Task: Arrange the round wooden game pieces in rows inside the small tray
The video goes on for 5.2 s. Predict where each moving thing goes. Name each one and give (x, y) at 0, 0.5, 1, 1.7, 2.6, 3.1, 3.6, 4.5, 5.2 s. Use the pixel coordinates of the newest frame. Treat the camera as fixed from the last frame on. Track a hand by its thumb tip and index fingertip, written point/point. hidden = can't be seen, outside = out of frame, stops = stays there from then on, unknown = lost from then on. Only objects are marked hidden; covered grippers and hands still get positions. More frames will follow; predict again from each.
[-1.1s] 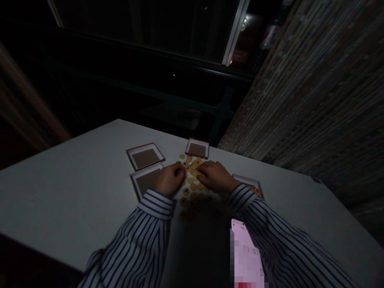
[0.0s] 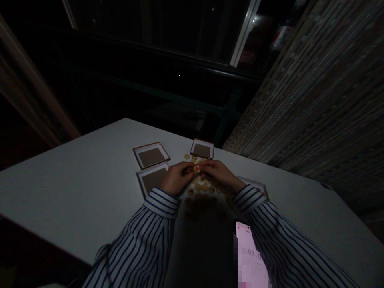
round wooden game piece with red character: (197, 169) (195, 170) (187, 185) (183, 191) stops
round wooden game piece with red character: hidden hidden hidden hidden hidden hidden (198, 164) (197, 168) (218, 160)
left hand: (198, 172)/(197, 167) (196, 170)/(194, 168) (183, 163)/(184, 162) (183, 163)/(185, 163) (185, 167)/(187, 166) (186, 168)/(188, 166) (189, 169)/(191, 166) (200, 171)/(199, 167) (193, 168)/(193, 165)
right hand: (199, 167)/(195, 168) (194, 173)/(191, 167) (187, 187)/(188, 184) (183, 194)/(185, 189) (204, 171)/(203, 171) (201, 170)/(198, 168) (198, 167)/(198, 164) (199, 169)/(197, 166) (217, 163)/(216, 161)

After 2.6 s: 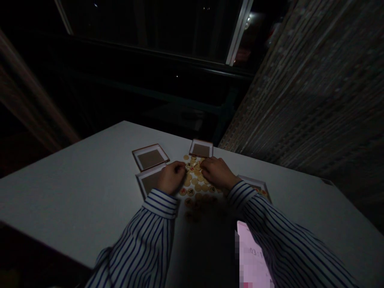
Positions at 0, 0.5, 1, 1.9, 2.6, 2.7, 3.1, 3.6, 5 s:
round wooden game piece with red character: hidden hidden (197, 163) (197, 168) (217, 159) (218, 161) (217, 165) hidden hidden
left hand: (185, 167)/(186, 166) (185, 168)/(187, 166) (189, 169)/(190, 166) (200, 171)/(198, 166) (192, 168)/(193, 165) (192, 168)/(193, 165) (187, 166)/(188, 163) (174, 160)/(175, 156) (177, 161)/(179, 159)
right hand: (203, 170)/(203, 170) (200, 170)/(197, 168) (198, 166)/(197, 164) (199, 168)/(196, 166) (216, 162)/(216, 161) (219, 162)/(219, 162) (217, 167)/(217, 165) (203, 165)/(202, 163) (211, 162)/(211, 161)

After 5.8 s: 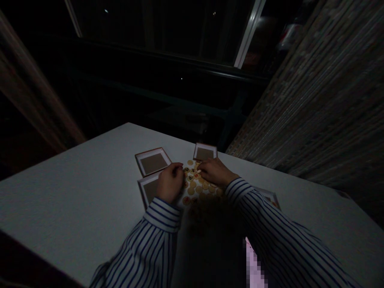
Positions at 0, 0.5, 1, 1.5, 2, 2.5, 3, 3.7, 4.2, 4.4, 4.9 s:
round wooden game piece with dark character: hidden (199, 169) (197, 169) (191, 183) hidden hidden hidden hidden hidden hidden hidden
round wooden game piece: hidden hidden hidden hidden hidden hidden hidden hidden hidden (218, 169) (229, 169)
left hand: (181, 168)/(183, 165) (186, 170)/(188, 166) (198, 172)/(197, 169) (182, 167)/(183, 165) (177, 171)/(178, 170) (179, 171)/(179, 171) (200, 167)/(200, 165) (206, 157)/(207, 156) stops
right hand: (201, 172)/(198, 172) (202, 173)/(199, 169) (204, 178)/(198, 173) (193, 187)/(191, 185) (186, 194)/(185, 193) (187, 192)/(185, 192) (236, 177)/(230, 173) (219, 176)/(219, 173) (219, 178)/(219, 175) (221, 174)/(216, 169) (230, 171)/(228, 166)

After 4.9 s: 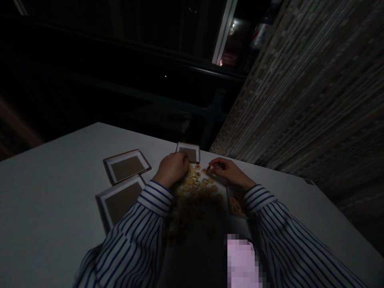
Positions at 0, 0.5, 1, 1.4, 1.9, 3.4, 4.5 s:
left hand: (186, 160)/(188, 159) (184, 163)/(184, 162) (185, 164)/(184, 164) (184, 165)/(184, 164) (185, 164)/(184, 164) (187, 177)/(189, 176) (191, 176)/(193, 177)
right hand: (211, 171)/(209, 166) (214, 175)/(214, 174) (215, 176)/(213, 177) (200, 181)/(197, 180) (197, 181)/(195, 179) (199, 186)/(198, 184) (211, 181)/(208, 179)

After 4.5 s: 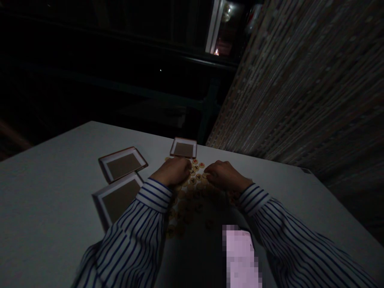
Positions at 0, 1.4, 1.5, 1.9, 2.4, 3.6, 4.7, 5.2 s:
round wooden game piece with red character: (202, 166) (205, 166) (206, 165) (211, 165) (213, 164) (233, 155) (240, 167) (236, 170)
left hand: (188, 171)/(190, 172) (205, 168)/(204, 167) (209, 166)/(206, 166) (216, 166)/(213, 165) (217, 164)/(217, 163) (247, 157)/(237, 153) (249, 167)/(245, 166) (237, 169)/(237, 168)
right hand: (209, 175)/(205, 173) (209, 166)/(205, 164) (210, 165)/(206, 163) (216, 164)/(213, 164) (229, 165)/(222, 163) (261, 168)/(250, 162) (245, 173)/(237, 165) (242, 176)/(235, 169)

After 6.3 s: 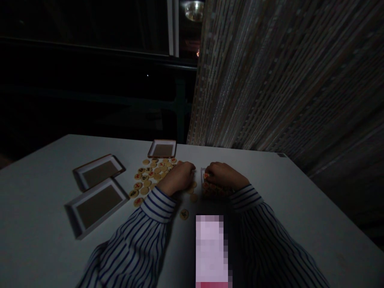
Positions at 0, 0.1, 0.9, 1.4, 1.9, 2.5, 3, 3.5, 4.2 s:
left hand: (192, 172)/(195, 175) (192, 173)/(195, 177) (192, 175)/(194, 176) (190, 171)/(188, 174) (182, 167)/(183, 165) (174, 157)/(176, 156) (171, 160)/(173, 160) (172, 162)/(174, 165) (174, 163)/(177, 159)
right hand: (209, 178)/(208, 176) (208, 178)/(207, 176) (209, 176)/(207, 177) (208, 177)/(207, 177) (208, 177)/(207, 177) (209, 164)/(207, 165) (193, 169)/(196, 169) (185, 171)/(189, 166) (185, 163)/(187, 163)

